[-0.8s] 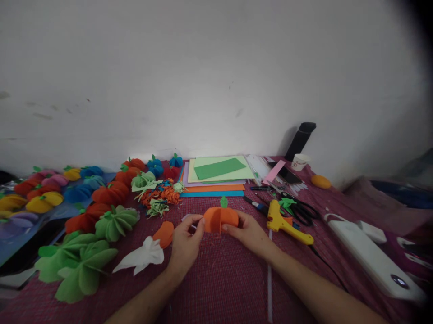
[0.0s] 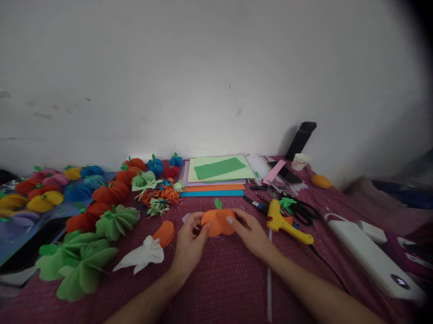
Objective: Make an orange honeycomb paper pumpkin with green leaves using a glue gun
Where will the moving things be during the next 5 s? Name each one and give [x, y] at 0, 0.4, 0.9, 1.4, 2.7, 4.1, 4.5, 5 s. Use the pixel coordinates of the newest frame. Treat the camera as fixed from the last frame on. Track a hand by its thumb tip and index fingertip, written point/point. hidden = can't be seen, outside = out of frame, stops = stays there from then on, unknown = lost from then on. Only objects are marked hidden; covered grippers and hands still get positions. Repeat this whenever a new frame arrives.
orange paper pumpkin with green leaf: [219, 221] [217, 220] [217, 220] [217, 223] [207, 222] [219, 220] [219, 233] [222, 245]
left hand: [208, 224]/[206, 217] [205, 222]/[203, 217] [205, 224]/[204, 219] [206, 225]/[203, 218] [206, 222]/[208, 216] [212, 223]/[202, 205] [209, 225]/[201, 212] [216, 245]/[210, 224]
right hand: [227, 218]/[222, 216] [231, 212]/[222, 211] [228, 221]/[224, 212] [230, 225]/[225, 210] [225, 238]/[218, 234] [228, 217]/[224, 216] [225, 227]/[223, 220] [228, 242]/[223, 231]

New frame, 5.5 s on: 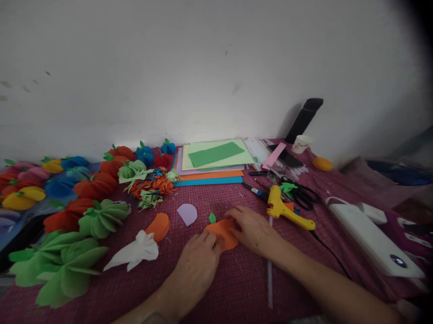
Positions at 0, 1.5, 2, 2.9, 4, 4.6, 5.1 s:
left hand: [214, 252]/[222, 246] [198, 231]/[204, 224] [211, 239]/[210, 227] [218, 248]/[211, 228] [214, 252]/[212, 230] [211, 251]/[213, 231] [204, 238]/[213, 227]
right hand: [232, 228]/[226, 220] [230, 223]/[224, 218] [231, 246]/[224, 220] [231, 245]/[223, 221] [236, 237]/[227, 235] [235, 238]/[225, 238] [225, 256]/[222, 234]

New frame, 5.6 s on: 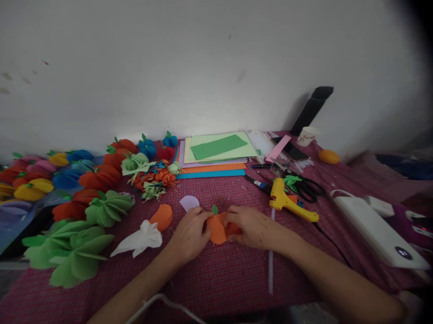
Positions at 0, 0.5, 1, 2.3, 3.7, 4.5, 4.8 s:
left hand: [207, 226]/[216, 218] [206, 224]/[216, 215] [209, 217]/[215, 210] [214, 227]/[217, 209] [216, 229]/[216, 217] [209, 225]/[213, 215] [205, 228]/[214, 214]
right hand: [232, 237]/[226, 226] [234, 226]/[227, 227] [233, 228]/[228, 227] [224, 239]/[224, 225] [230, 222]/[234, 225] [234, 217]/[238, 225] [235, 218]/[238, 225]

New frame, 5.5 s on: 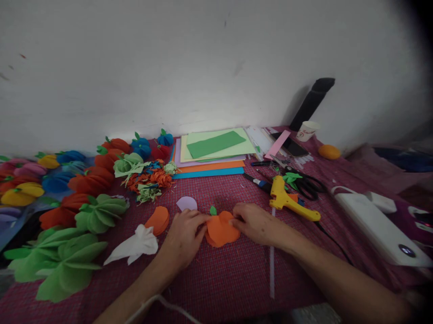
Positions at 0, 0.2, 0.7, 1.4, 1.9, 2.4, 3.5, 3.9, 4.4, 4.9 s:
left hand: [207, 225]/[215, 220] [210, 227]/[217, 223] [209, 230]/[214, 238] [213, 228]/[209, 239] [211, 224]/[209, 235] [209, 227]/[213, 226] [212, 225]/[210, 234] [212, 224]/[210, 235] [213, 223]/[212, 234] [213, 226]/[218, 219]
right hand: [232, 221]/[237, 225] [231, 220]/[238, 227] [229, 224]/[233, 234] [237, 222]/[223, 209] [235, 221]/[224, 205] [226, 212]/[221, 215] [239, 215]/[231, 215] [239, 213]/[234, 216] [233, 213]/[229, 210] [230, 220]/[222, 220]

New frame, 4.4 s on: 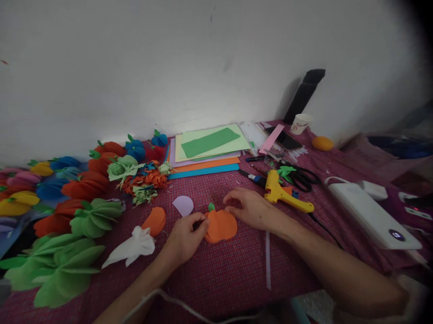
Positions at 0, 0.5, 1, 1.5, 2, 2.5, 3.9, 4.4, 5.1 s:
left hand: [208, 221]/[208, 231] [209, 223]/[214, 216] [212, 225]/[219, 222] [208, 219]/[210, 205] [198, 223]/[207, 220] [211, 221]/[213, 216] [217, 225]/[214, 211] [205, 224]/[208, 208] [212, 237]/[212, 235]
right hand: [228, 210]/[224, 207] [226, 216]/[218, 217] [221, 221]/[220, 226] [227, 224]/[232, 234] [228, 221]/[232, 231] [228, 221]/[233, 230] [226, 224]/[231, 231] [223, 226]/[230, 232] [235, 228]/[232, 234]

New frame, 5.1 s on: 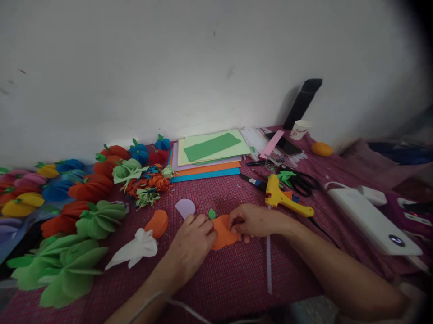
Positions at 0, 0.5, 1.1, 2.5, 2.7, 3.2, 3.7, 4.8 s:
yellow hot glue gun: [278, 197] [278, 197] [278, 197] [278, 192] [294, 190] [266, 213] [255, 215] [250, 214]
left hand: [214, 240]/[214, 238] [209, 238]/[208, 239] [213, 254]/[217, 247] [221, 252]/[225, 247] [219, 251]/[225, 243] [220, 252]/[227, 244] [222, 253]/[228, 247] [222, 254]/[227, 249]
right hand: [237, 231]/[233, 237] [241, 230]/[232, 236] [236, 226]/[239, 229] [287, 203]/[283, 188] [290, 204]/[284, 193] [262, 227]/[258, 229] [248, 229]/[248, 227] [243, 227]/[241, 223]

